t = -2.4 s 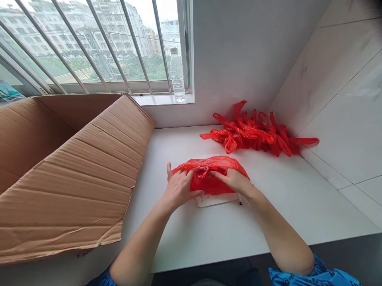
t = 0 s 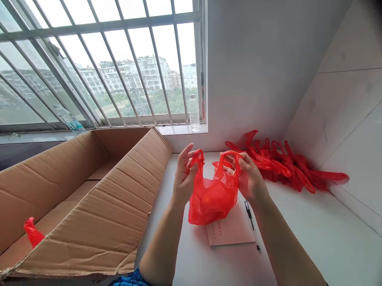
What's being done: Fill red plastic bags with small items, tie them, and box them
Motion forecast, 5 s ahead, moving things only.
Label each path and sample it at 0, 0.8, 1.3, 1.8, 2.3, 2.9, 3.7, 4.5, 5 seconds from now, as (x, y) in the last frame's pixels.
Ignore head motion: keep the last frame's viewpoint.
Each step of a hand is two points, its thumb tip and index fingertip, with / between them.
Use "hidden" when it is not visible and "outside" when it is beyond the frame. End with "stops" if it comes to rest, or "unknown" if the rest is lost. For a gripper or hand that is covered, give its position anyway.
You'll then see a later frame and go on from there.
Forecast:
red plastic bag: (212, 197) (215, 200) (213, 200) (215, 199) (219, 196) (225, 210) (225, 210) (225, 211) (141, 261)
left hand: (198, 163)/(193, 147) (217, 177)/(212, 153) (211, 169)/(216, 163) (206, 170)/(206, 169) (199, 168)/(199, 166) (221, 197)/(222, 187) (219, 198)/(219, 187) (223, 202)/(221, 190) (127, 220)/(127, 222)
right hand: (239, 160)/(231, 161) (223, 162)/(214, 166) (218, 176)/(215, 179) (236, 184)/(238, 188) (253, 196)/(256, 201) (222, 198)/(221, 180) (220, 200)/(221, 187) (227, 203)/(222, 193) unknown

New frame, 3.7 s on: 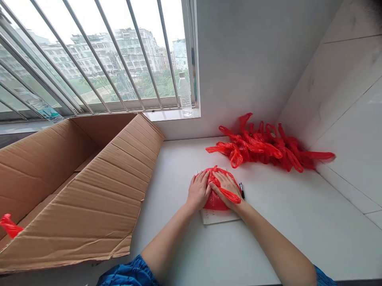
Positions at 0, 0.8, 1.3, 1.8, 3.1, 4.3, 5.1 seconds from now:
red plastic bag: (217, 193) (215, 194) (121, 255) hidden (23, 222) stops
red plastic bag: (230, 153) (230, 153) (230, 153) (230, 153) (230, 153) (206, 194) (205, 185)
left hand: (210, 183)/(211, 172) (214, 186)/(213, 175) (93, 218)/(100, 218) unknown

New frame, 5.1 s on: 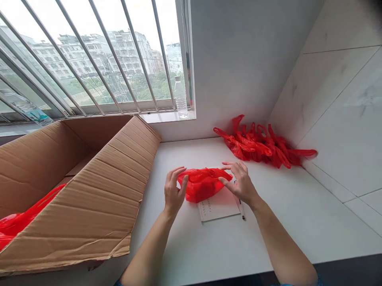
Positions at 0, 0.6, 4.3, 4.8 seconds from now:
left hand: (187, 177)/(187, 170) (187, 179)/(192, 173) (187, 189)/(198, 182) (183, 198)/(198, 197)

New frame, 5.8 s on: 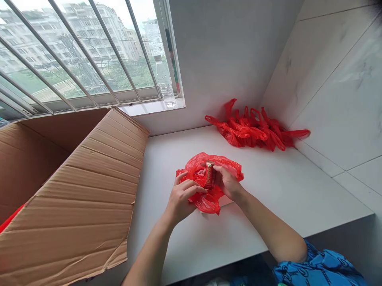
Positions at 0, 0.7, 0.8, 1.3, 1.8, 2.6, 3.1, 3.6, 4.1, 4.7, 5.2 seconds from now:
left hand: (200, 193)/(205, 193) (195, 191)/(203, 194) (195, 191)/(203, 194) (195, 191)/(202, 194) (193, 192)/(202, 194) (194, 192)/(201, 193) (196, 191)/(201, 192) (195, 192)/(200, 190) (199, 197)/(205, 190) (197, 194)/(202, 193) (204, 201)/(211, 196)
right hand: (214, 165)/(203, 166) (213, 166)/(201, 166) (213, 166)/(201, 166) (212, 167)/(201, 167) (212, 165)/(203, 168) (213, 170)/(206, 166) (212, 176)/(211, 173) (219, 166)/(219, 173) (210, 174)/(207, 180) (209, 181)/(204, 175) (214, 174)/(210, 174)

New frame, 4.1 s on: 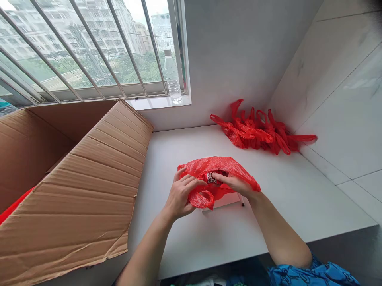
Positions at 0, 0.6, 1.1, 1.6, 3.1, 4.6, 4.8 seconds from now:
left hand: (201, 194)/(208, 188) (199, 191)/(204, 190) (205, 198)/(213, 194) (206, 197)/(209, 194) (203, 192)/(208, 184) (203, 191)/(203, 195) (198, 189)/(205, 188)
right hand: (214, 172)/(211, 178) (212, 179)/(207, 173) (217, 173)/(213, 173) (214, 180)/(211, 180) (206, 177)/(201, 173) (212, 166)/(210, 171) (210, 170)/(207, 175)

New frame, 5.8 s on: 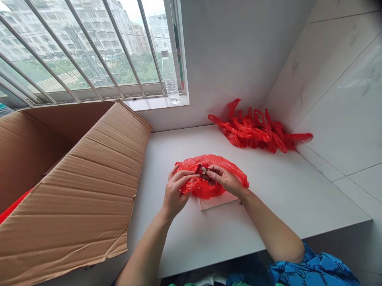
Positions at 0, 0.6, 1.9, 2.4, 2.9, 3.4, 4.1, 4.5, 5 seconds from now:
dark red packet with white lettering: (204, 172) (206, 174) (211, 180) (211, 180) (211, 180) (211, 180) hidden hidden hidden
left hand: (192, 182)/(200, 178) (194, 186)/(199, 186) (186, 183)/(194, 176) (183, 193)/(175, 170) (195, 205)/(177, 179) (190, 184)/(205, 180) (196, 177)/(196, 184) (197, 176)/(195, 185) (198, 177)/(193, 186)
right hand: (208, 171)/(205, 175) (209, 173)/(209, 175) (216, 167)/(216, 171) (238, 193)/(233, 197) (237, 190)/(244, 194) (213, 169)/(211, 171) (206, 172)/(208, 176) (209, 172)/(212, 177) (213, 167)/(210, 170)

